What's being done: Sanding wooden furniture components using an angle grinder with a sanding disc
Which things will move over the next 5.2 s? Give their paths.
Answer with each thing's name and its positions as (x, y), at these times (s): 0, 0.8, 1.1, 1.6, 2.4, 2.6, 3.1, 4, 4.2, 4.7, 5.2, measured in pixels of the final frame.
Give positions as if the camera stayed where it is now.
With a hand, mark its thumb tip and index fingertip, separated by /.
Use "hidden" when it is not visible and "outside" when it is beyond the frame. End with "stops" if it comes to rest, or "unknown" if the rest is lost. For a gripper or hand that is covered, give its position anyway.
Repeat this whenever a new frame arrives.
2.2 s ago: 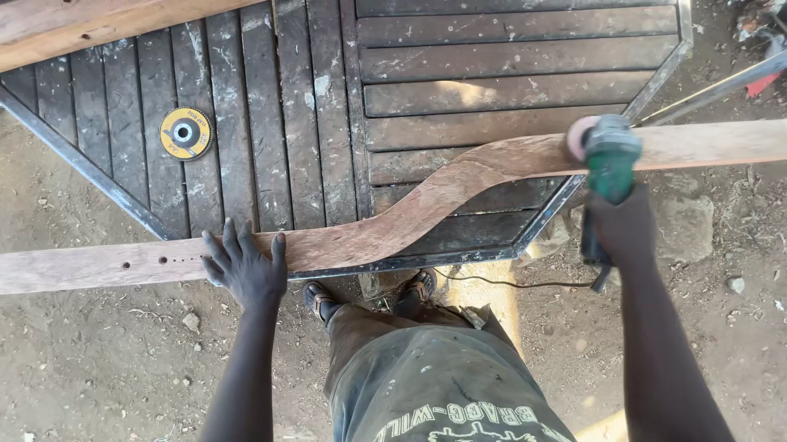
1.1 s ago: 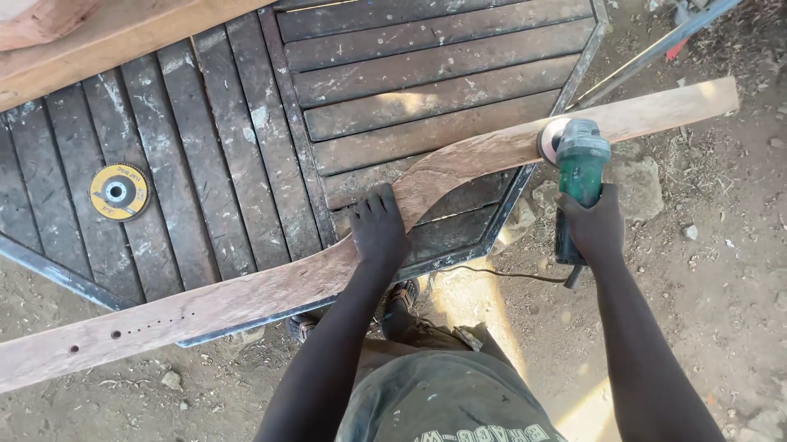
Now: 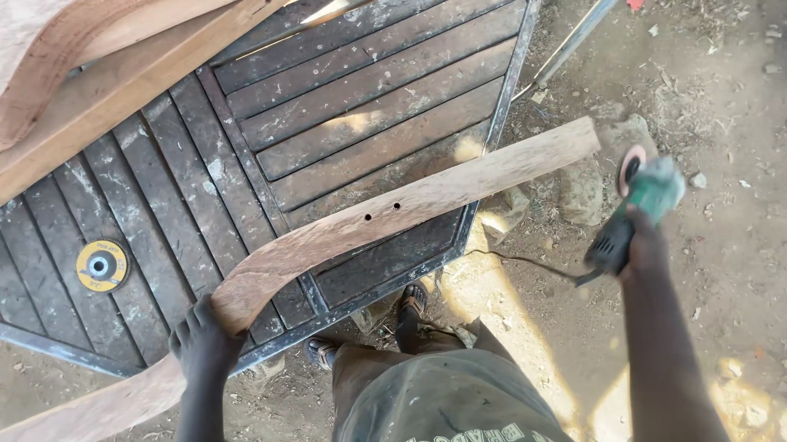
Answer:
long curved wooden piece with drilled holes: (203, 344) (206, 336) (190, 331) (157, 295) (212, 304) (209, 299) (210, 294) (248, 298) (219, 328) (191, 337) (220, 286)
green angle grinder with sanding disc: (639, 209) (524, 303) (468, 332) (407, 368) (416, 372) (405, 375) (403, 364) (418, 387) (421, 393) (439, 371) (404, 337)
left hand: (247, 332)/(205, 298) (244, 334)/(200, 303) (224, 338)/(194, 301) (180, 305)/(150, 267) (218, 323)/(221, 280) (227, 315)/(217, 278) (224, 311)/(207, 282) (250, 307)/(239, 282) (204, 336)/(211, 324) (200, 364)/(175, 332) (217, 315)/(202, 271)
right hand: (628, 210)/(628, 213) (527, 319)/(502, 309) (468, 349)/(456, 334) (405, 387)/(391, 376) (416, 387)/(399, 373) (403, 395)/(390, 378) (401, 381)/(391, 371) (416, 394)/(413, 382) (421, 401)/(416, 382) (441, 377)/(424, 370) (387, 358)/(400, 342)

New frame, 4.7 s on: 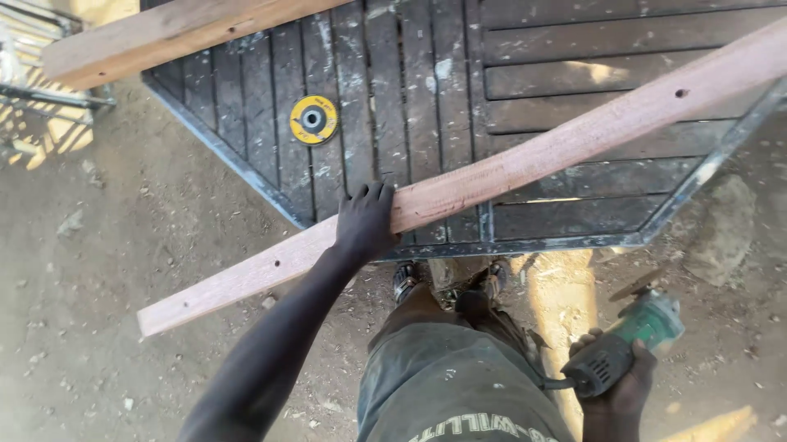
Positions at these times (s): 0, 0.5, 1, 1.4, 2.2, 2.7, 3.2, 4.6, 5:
long curved wooden piece with drilled holes: (400, 209) (449, 173) (447, 164) (457, 163) (448, 163) (437, 163) (440, 162) (427, 164) (434, 165)
green angle grinder with sanding disc: (631, 336) (634, 287) (577, 249) (767, 189) (626, 182) (540, 188) (546, 194) (496, 197) (537, 202)
left hand: (396, 235)/(390, 198) (431, 198)/(443, 152) (428, 161)/(406, 149) (423, 159)/(406, 151) (414, 161)/(405, 146) (414, 157)/(400, 148) (412, 158)/(398, 150) (393, 152)/(391, 148) (397, 156)/(394, 151)
right hand: (640, 341)/(604, 330) (612, 299)/(616, 292) (553, 263)/(592, 251) (721, 199)/(784, 200) (593, 193)/(644, 186) (515, 195)/(549, 191) (526, 208)/(557, 200) (480, 214)/(508, 193) (520, 216)/(548, 205)

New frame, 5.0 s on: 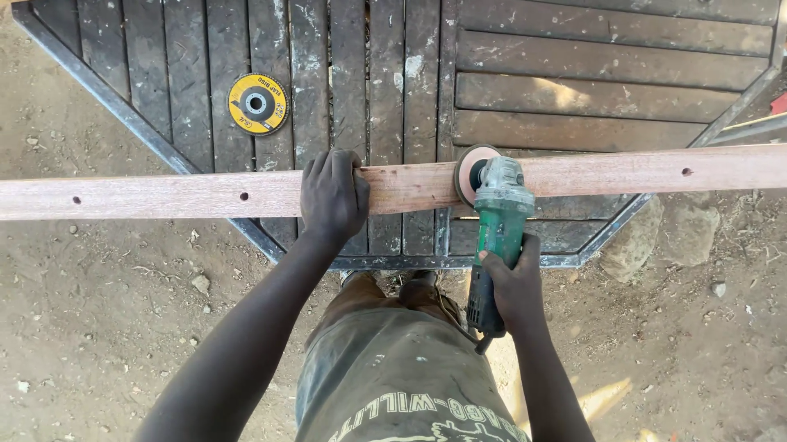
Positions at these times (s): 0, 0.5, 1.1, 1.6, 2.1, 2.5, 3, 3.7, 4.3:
green angle grinder with sanding disc: (499, 236) (474, 232) (501, 259) (481, 285) (457, 290) (539, 257) (495, 254) (528, 249) (544, 242)
right hand: (482, 251)/(509, 238) (456, 248)/(486, 228) (486, 272)/(514, 257) (468, 301)/(491, 279) (451, 308)/(470, 279) (516, 258)/(554, 256) (477, 264)/(507, 252) (505, 257)/(541, 252) (517, 249)/(554, 242)

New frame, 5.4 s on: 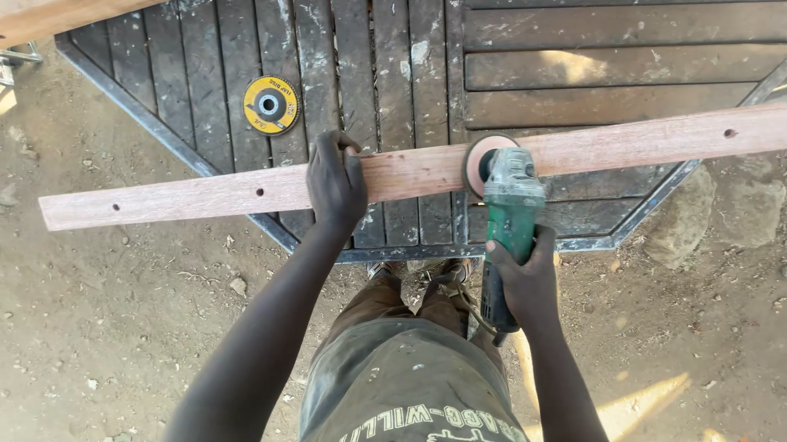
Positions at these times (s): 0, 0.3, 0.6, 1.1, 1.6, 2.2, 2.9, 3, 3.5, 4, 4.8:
long curved wooden piece with drilled holes: (406, 173) (372, 180) (368, 179) (362, 180) (361, 181) (364, 182) (375, 179) (379, 177) (416, 167) (418, 123) (428, 124)
green angle grinder with sanding disc: (509, 231) (431, 258) (453, 266) (458, 272) (427, 272) (468, 282) (478, 282) (502, 284) (550, 320) (591, 324) (551, 306)
left hand: (349, 150)/(349, 149) (285, 163)/(288, 153) (271, 172)/(267, 173) (272, 173)/(267, 176) (271, 173)/(266, 176) (269, 174)/(265, 178) (270, 172)/(266, 174) (270, 172)/(267, 176) (409, 201)/(413, 144) (414, 147)/(412, 93) (411, 151)/(396, 100)
right hand: (489, 240)/(523, 229) (410, 279)/(451, 246) (428, 279)/(471, 257) (434, 283)/(478, 266) (403, 287)/(447, 262) (450, 291)/(480, 280) (463, 291)/(488, 284) (486, 288)/(508, 286) (544, 329)/(545, 326) (582, 335)/(587, 340) (544, 314)/(552, 313)

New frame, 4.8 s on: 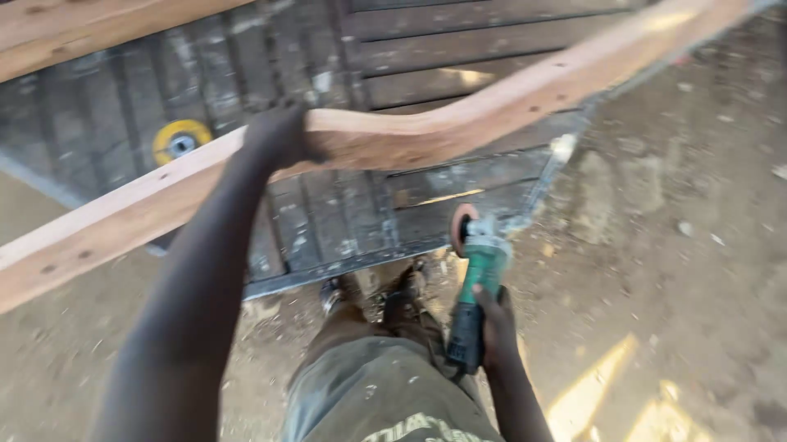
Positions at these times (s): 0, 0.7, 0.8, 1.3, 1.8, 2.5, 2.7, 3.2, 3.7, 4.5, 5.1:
long curved wooden piece with drilled holes: (338, 139) (329, 221) (334, 222) (343, 229) (342, 230) (331, 182) (341, 190) (355, 187) (506, 179) (555, 150) (670, 132)
green angle grinder with sanding disc: (480, 280) (506, 279) (498, 272) (487, 265) (484, 267) (508, 303) (524, 332) (616, 335) (703, 332) (712, 314) (751, 236)
left hand: (327, 165)/(304, 121) (339, 244)/(337, 207) (342, 250)/(344, 222) (349, 238)/(346, 229) (346, 234)/(346, 226) (339, 209)/(332, 161) (338, 219)/(335, 171) (447, 189)/(435, 141) (698, 109)/(689, 66) (703, 160)/(678, 134) (697, 129)/(675, 141)
right hand: (474, 288)/(483, 287) (496, 289)/(505, 280) (489, 283)/(500, 274) (480, 281)/(483, 263) (477, 284)/(477, 263) (501, 313)/(500, 304) (522, 339)/(513, 334) (626, 340)/(588, 330) (710, 336)/(674, 333) (713, 318)/(685, 305) (754, 233)/(731, 232)

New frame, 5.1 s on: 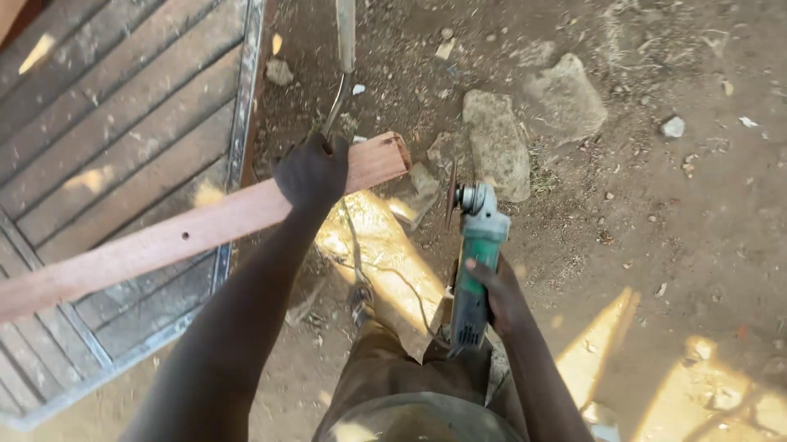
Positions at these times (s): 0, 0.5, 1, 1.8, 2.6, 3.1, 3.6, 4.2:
long curved wooden piece with drilled holes: (31, 295) (62, 256) (25, 283) outside stops
green angle grinder with sanding disc: (478, 258) (483, 208) (522, 211) (321, 254) (359, 233) (355, 230) (331, 212) (368, 211)
left hand: (340, 136)/(329, 159) (334, 134)/(327, 153) (276, 155)/(275, 166) (223, 173)/(223, 172) (230, 174)/(229, 171) stops
right hand: (464, 259)/(465, 251) (463, 216)/(471, 209) (528, 234)/(499, 217) (294, 277)/(341, 250) (325, 254)/(372, 238) (324, 249)/(370, 230) (295, 236)/(346, 218) (335, 233)/(386, 215)

